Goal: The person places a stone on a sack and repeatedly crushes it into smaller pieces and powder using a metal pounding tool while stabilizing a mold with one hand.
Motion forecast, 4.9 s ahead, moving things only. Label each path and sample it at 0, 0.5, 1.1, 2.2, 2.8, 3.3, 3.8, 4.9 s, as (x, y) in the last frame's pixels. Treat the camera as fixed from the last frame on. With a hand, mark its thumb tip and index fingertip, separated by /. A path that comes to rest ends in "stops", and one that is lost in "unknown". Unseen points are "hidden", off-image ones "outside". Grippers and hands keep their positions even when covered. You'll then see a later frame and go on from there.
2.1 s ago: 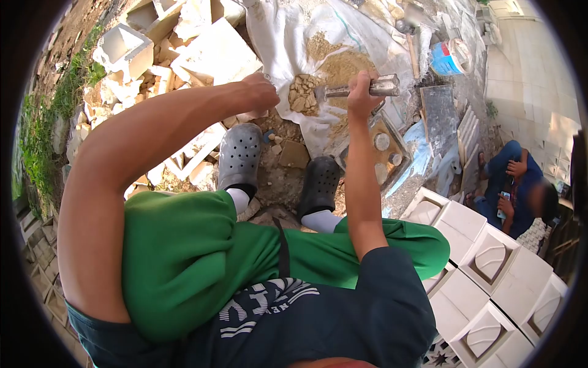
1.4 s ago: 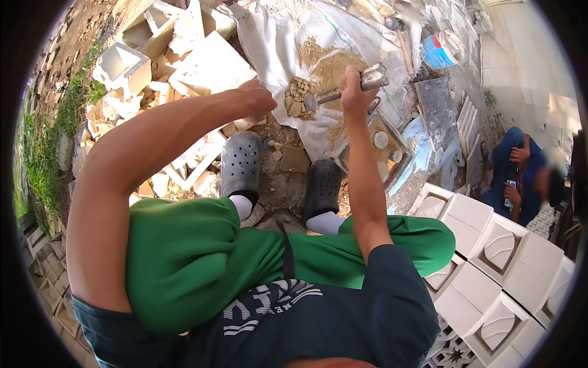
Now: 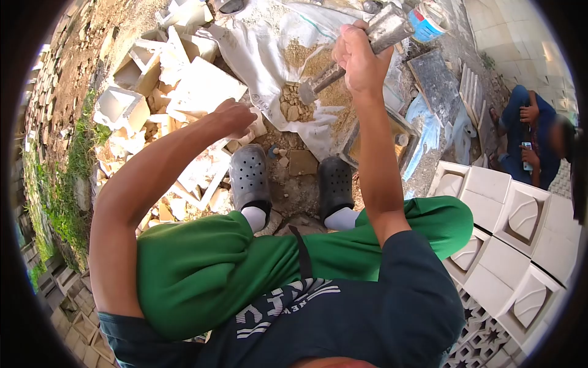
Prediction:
metal pounding tool: (356, 55) (341, 61) (339, 69) (329, 89) (323, 93) (325, 75) (316, 65) (297, 41)
left hand: (247, 131)/(247, 122) (249, 128)/(250, 120) (249, 128)/(247, 120) (248, 132)/(247, 123) (250, 130)/(249, 122) (252, 128)/(251, 120) (266, 114)/(266, 89) (311, 24)/(305, 42)
right hand: (343, 29)/(339, 43) (325, 41)/(330, 57) (324, 47)/(328, 58) (326, 64)/(331, 75) (320, 71)/(323, 83) (320, 53)/(321, 62) (306, 50)/(305, 60) (360, 117)/(378, 108)

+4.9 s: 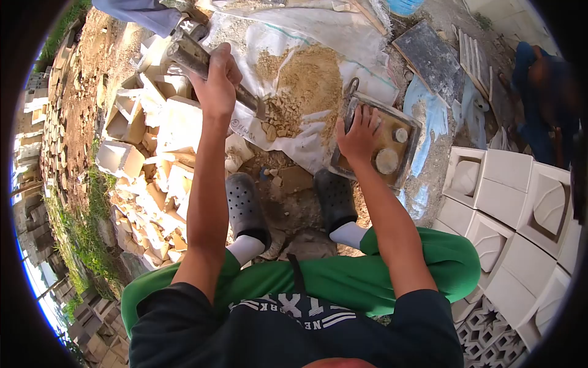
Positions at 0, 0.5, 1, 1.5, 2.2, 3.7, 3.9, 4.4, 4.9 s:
metal pounding tool: (217, 76) (219, 76) (233, 70) (245, 71) (244, 66) (235, 70) (257, 81) (250, 71) (243, 67)
left hand: (227, 50)/(226, 74) (232, 56)/(230, 77) (248, 50)/(243, 71) (257, 51)/(254, 70) (259, 49)/(258, 66) (253, 52)/(246, 73) (269, 64)/(265, 82) (264, 54)/(261, 74) (262, 52)/(260, 72)

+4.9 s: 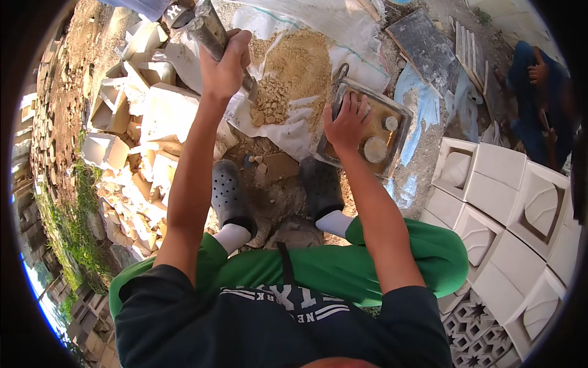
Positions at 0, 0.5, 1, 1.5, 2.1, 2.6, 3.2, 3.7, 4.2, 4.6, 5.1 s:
metal pounding tool: (223, 52) (221, 58) (225, 69) (233, 72) (232, 58) (217, 47) (235, 63) (240, 59) (219, 56) (227, 59) (226, 66)
left hand: (244, 35)/(242, 57) (242, 43)/(239, 66) (240, 51)/(236, 69) (242, 51)/(239, 70) (250, 44)/(246, 64) (240, 29)/(237, 52) (245, 41)/(244, 59) (245, 39)/(245, 59) (227, 35)/(226, 54) (240, 40)/(233, 59) (242, 50)/(236, 68)

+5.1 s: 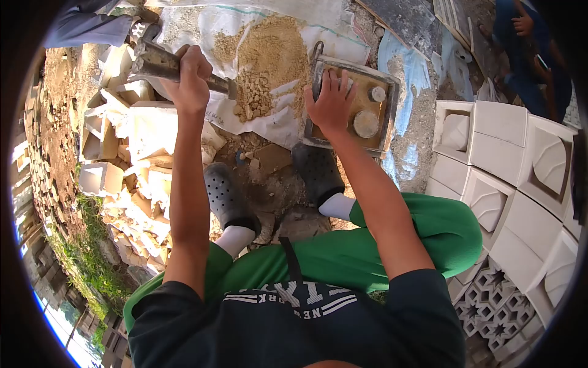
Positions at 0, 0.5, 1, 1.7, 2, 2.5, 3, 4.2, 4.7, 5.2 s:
metal pounding tool: (185, 72) (187, 64) (211, 71) (180, 70) (199, 68) (197, 81) (182, 100) (210, 98) (204, 104) (194, 87)
left hand: (198, 52)/(195, 71) (209, 50)/(207, 69) (218, 51)/(219, 70) (195, 47)/(197, 71) (212, 50)/(210, 72) (215, 56)/(214, 79) (195, 73)/(197, 98) (212, 78)/(212, 98) (205, 80)/(206, 97) (207, 66)/(208, 87)

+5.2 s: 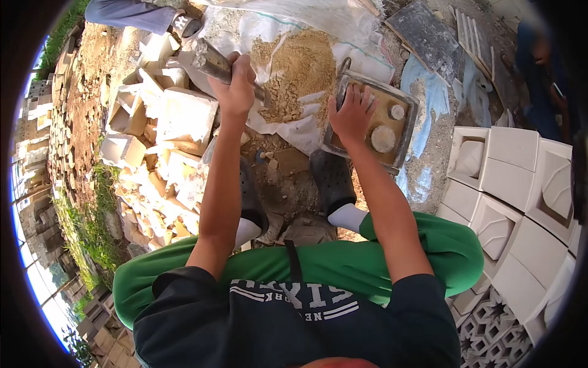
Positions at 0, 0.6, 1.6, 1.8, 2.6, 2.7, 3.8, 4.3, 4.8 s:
metal pounding tool: (231, 74) (221, 73) (243, 70) (227, 67) (242, 78) (248, 76) (278, 108) (230, 97) (227, 86)
white woven sack: (290, 64) (290, 64) (290, 64) (290, 64) (290, 64) (290, 64) (274, 70) (264, 72) (252, 75)
left hand: (245, 58)/(244, 76) (237, 60)/(240, 75) (249, 57)/(250, 71) (243, 50)/(242, 68) (249, 57)/(251, 73) (258, 56)/(256, 75) (278, 131)/(282, 139) (268, 131)/(271, 140) (258, 130)/(253, 130)
right hand: (335, 98)/(354, 85) (333, 100)/(351, 84) (334, 99)/(353, 86) (335, 100)/(354, 87) (331, 96)/(348, 82) (310, 76)/(320, 63) (284, 79)/(292, 95) (221, 68)/(235, 87) (213, 62)/(226, 70)

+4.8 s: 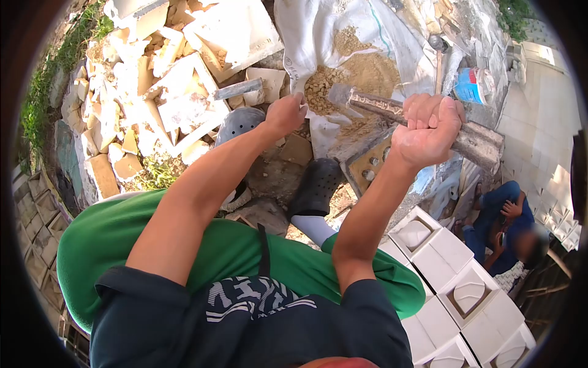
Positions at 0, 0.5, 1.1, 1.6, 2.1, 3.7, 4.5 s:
metal pounding tool: (418, 120) (432, 110) (433, 106) (429, 116) (419, 114) (393, 89) (406, 81)
left hand: (303, 108)/(296, 102) (289, 149)/(287, 134) (281, 152)/(276, 140) (277, 143)/(272, 137) (277, 144)/(272, 135) stops
right hand: (432, 94)/(432, 113) (442, 82)/(439, 103) (447, 81)/(442, 105) (433, 88)/(430, 110) (427, 89)/(423, 110) (409, 72)/(409, 86) (408, 55)/(411, 78)

